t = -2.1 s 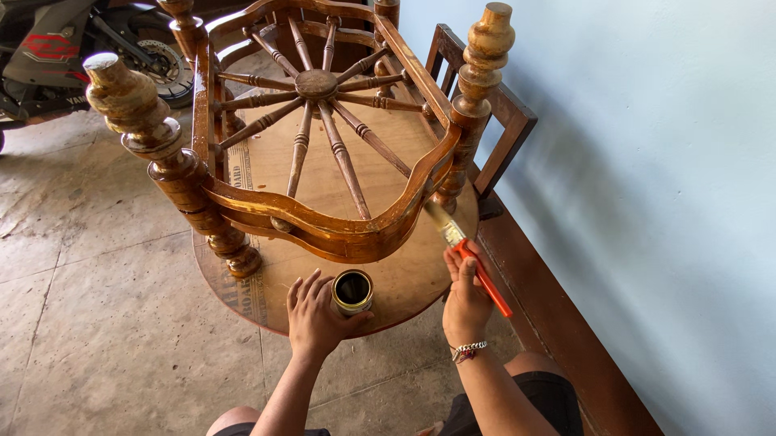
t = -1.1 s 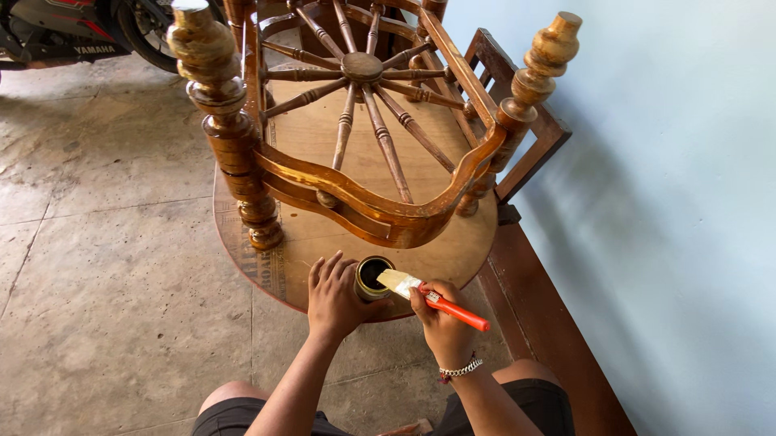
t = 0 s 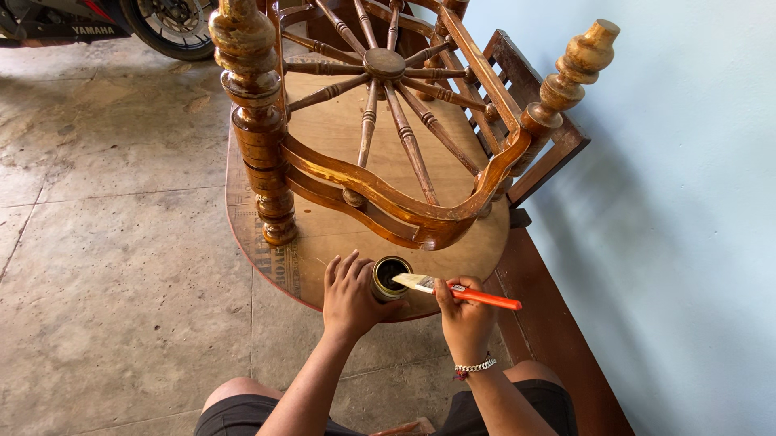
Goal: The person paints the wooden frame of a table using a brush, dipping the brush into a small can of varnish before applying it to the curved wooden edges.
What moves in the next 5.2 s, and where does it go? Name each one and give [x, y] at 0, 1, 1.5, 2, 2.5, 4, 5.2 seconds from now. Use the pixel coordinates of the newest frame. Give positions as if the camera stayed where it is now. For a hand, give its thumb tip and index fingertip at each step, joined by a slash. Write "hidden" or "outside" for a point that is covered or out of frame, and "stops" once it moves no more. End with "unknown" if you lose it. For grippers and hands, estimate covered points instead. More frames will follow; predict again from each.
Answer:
orange-handled paintbrush: [455, 292] [445, 302] [400, 300] [386, 267] [375, 275] [318, 244] [329, 256]
left hand: [405, 305]/[370, 262] [405, 304]/[371, 262] [387, 290]/[372, 264] [395, 299]/[370, 263] [379, 291]/[371, 269] [382, 287]/[363, 255] [369, 274]/[361, 256]
right hand: [436, 282]/[448, 287] [430, 296]/[444, 295] [380, 287]/[390, 276] [370, 260]/[375, 248] [359, 263]/[363, 241] [318, 229]/[321, 222] [327, 242]/[337, 247]

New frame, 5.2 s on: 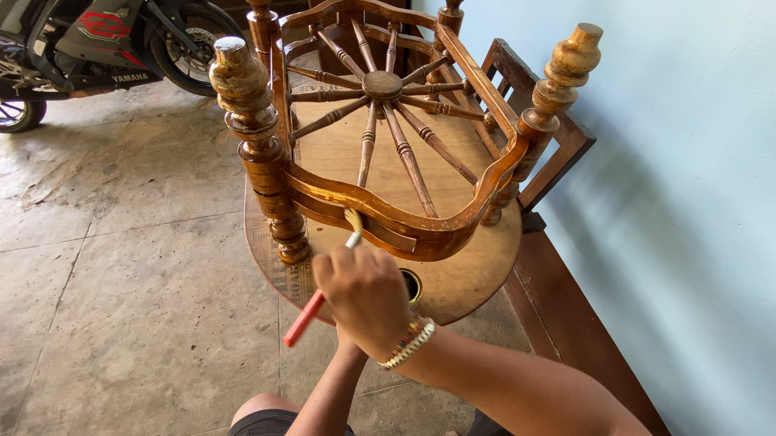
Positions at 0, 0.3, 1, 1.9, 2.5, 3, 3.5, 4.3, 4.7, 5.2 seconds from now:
orange-handled paintbrush: [330, 274] [388, 290] [364, 286] [396, 355] [447, 307] [441, 305] [441, 305] [465, 299] [439, 323] [452, 305]
left hand: [378, 287]/[369, 270] [382, 297]/[378, 279] [372, 288]/[364, 282] [379, 298]/[372, 275] [413, 317]/[377, 278] [413, 317]/[377, 279] [413, 316]/[378, 277] [412, 316]/[378, 277] [407, 314]/[378, 278] [413, 317]/[377, 278]
right hand: [327, 261]/[337, 265] [373, 278]/[380, 268] [336, 286]/[354, 263] [378, 347]/[386, 336] [431, 293]/[436, 296] [424, 293]/[432, 295] [425, 295]/[432, 291] [445, 293]/[456, 283] [425, 329]/[424, 312] [433, 310]/[439, 297]

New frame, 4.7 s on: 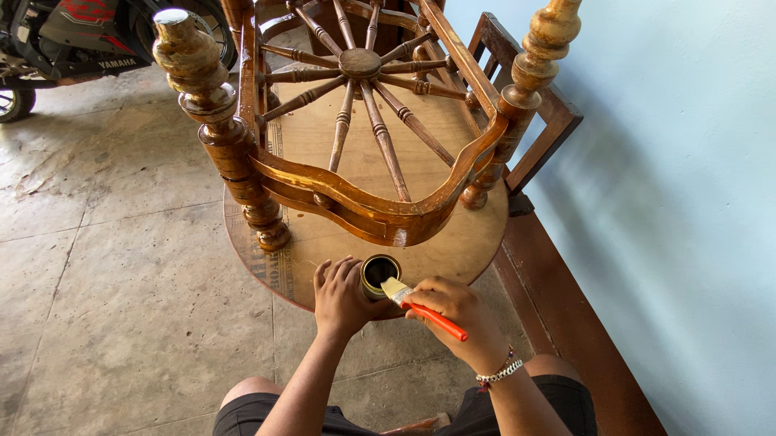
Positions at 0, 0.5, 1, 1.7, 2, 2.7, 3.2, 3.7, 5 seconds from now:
orange-handled paintbrush: [421, 309] [434, 290] [539, 252] [504, 221] [506, 212] [500, 221] [519, 200] [510, 231] [512, 235]
right hand: [406, 315]/[405, 298] [414, 296]/[421, 283] [527, 244]/[534, 235] [493, 217]/[495, 210] [498, 205]/[499, 198] [487, 209]/[490, 203] [519, 190]/[516, 187] [503, 214]/[503, 221] [507, 223]/[507, 227]

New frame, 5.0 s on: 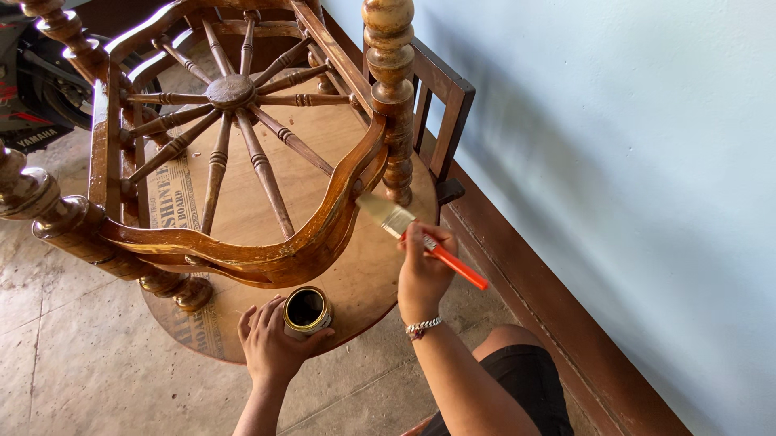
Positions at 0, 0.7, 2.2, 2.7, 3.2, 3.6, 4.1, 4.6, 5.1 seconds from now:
orange-handled paintbrush: [421, 239] [409, 248] [422, 232] [416, 235] [420, 253] [424, 275] [405, 302] [393, 329] [390, 328]
right hand: [411, 228]/[416, 231] [403, 238]/[406, 239] [412, 221]/[414, 220] [406, 227]/[410, 228] [415, 246]/[419, 243] [430, 266]/[433, 268] [398, 296]/[402, 296] [379, 328]/[386, 323] [378, 321]/[383, 320]

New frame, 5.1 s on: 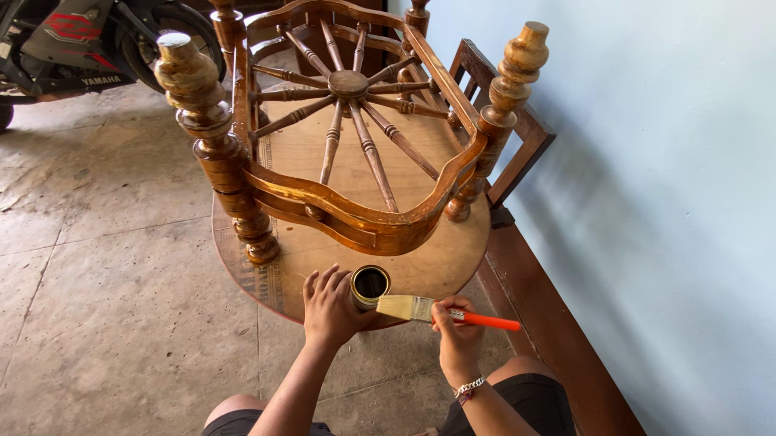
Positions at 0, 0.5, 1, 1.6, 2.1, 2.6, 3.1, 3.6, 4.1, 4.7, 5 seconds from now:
orange-handled paintbrush: [446, 315] [455, 305] [478, 260] [467, 253] [469, 266] [462, 276] [463, 279] [476, 283] [487, 281] [495, 274] [495, 267]
small can of varnish: [370, 287] [370, 288] [366, 290] [369, 289] [367, 293] [360, 297] [359, 296] [392, 282] [422, 270] [427, 264] [428, 264]
left hand: [379, 310]/[353, 273] [385, 317]/[348, 267] [385, 316]/[351, 276] [386, 315]/[353, 276] [382, 321]/[352, 274] [374, 323]/[351, 275] [375, 323]/[350, 274] [409, 306]/[378, 264] [442, 295]/[403, 250] [442, 291]/[405, 252] [439, 289]/[406, 251]
right hand: [437, 307]/[440, 307] [456, 297]/[454, 299] [476, 250]/[476, 253] [463, 243]/[464, 251] [466, 254]/[467, 262] [458, 264]/[460, 270] [458, 269]/[459, 274] [473, 276]/[472, 277] [486, 274]/[483, 275] [484, 271]/[485, 266] [482, 264]/[484, 260]

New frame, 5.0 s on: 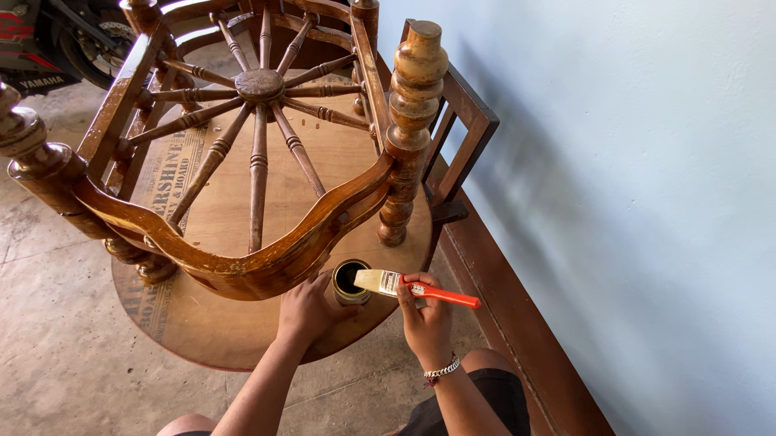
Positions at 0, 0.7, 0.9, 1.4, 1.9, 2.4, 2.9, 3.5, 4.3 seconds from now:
orange-handled paintbrush: [415, 288] [387, 270] [384, 269] [402, 273] [414, 281] [407, 283] [453, 243] [423, 243] [432, 224]
right hand: [399, 286]/[405, 280] [365, 270]/[381, 270] [363, 267]/[379, 269] [383, 266]/[393, 274] [395, 272]/[407, 278] [392, 278]/[402, 281] [441, 231]/[459, 238] [416, 228]/[428, 236] [427, 212]/[433, 221]

